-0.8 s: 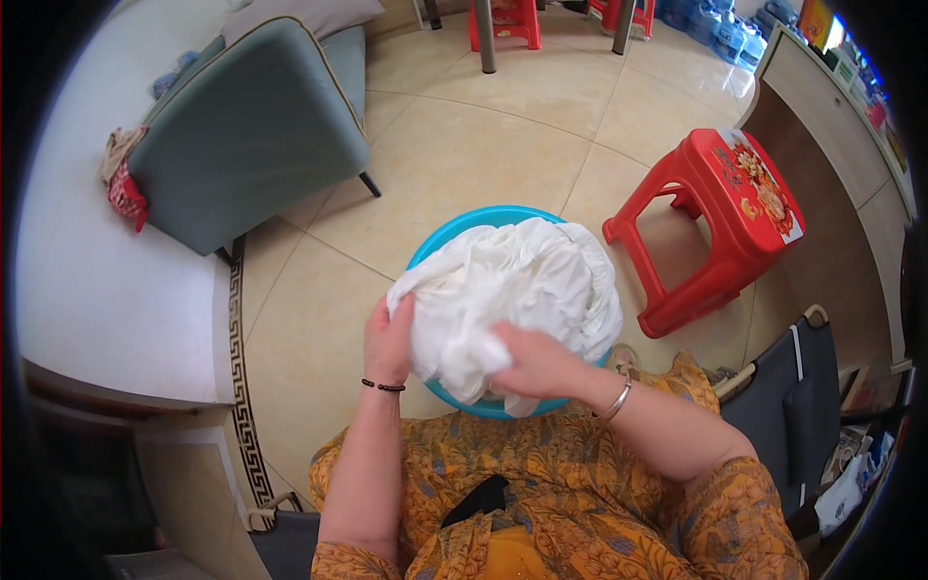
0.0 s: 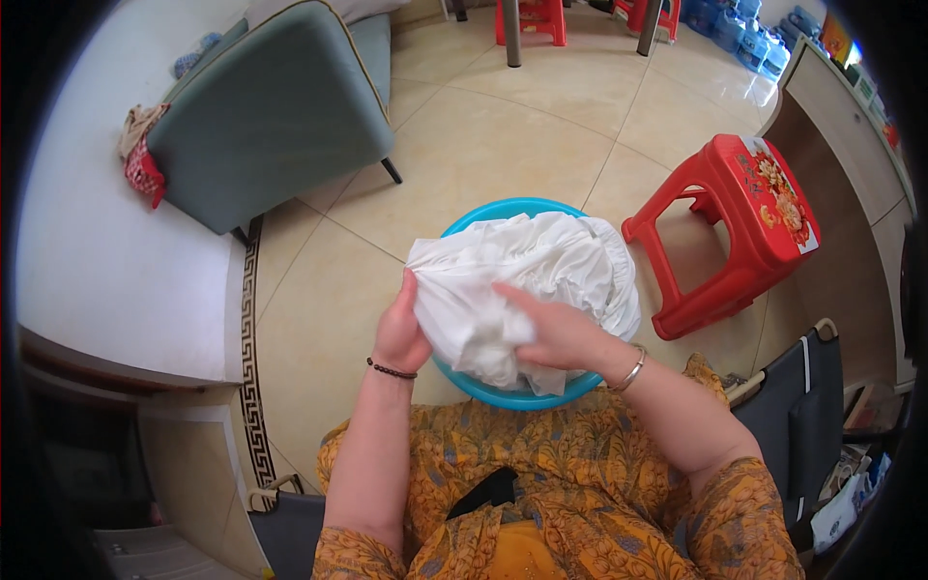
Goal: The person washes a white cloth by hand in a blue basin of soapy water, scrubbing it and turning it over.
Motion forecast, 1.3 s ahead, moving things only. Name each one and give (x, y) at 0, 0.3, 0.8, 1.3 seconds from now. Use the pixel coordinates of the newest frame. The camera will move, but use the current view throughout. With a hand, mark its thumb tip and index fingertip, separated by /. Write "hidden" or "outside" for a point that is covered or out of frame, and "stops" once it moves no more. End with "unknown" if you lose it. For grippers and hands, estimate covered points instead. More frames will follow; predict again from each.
left hand: (407, 268)/(447, 257) (416, 267)/(451, 257) (454, 292)/(474, 272) (449, 286)/(463, 268)
right hand: (521, 341)/(506, 291) (547, 273)/(539, 265) (544, 254)/(535, 269) (540, 257)/(532, 258)

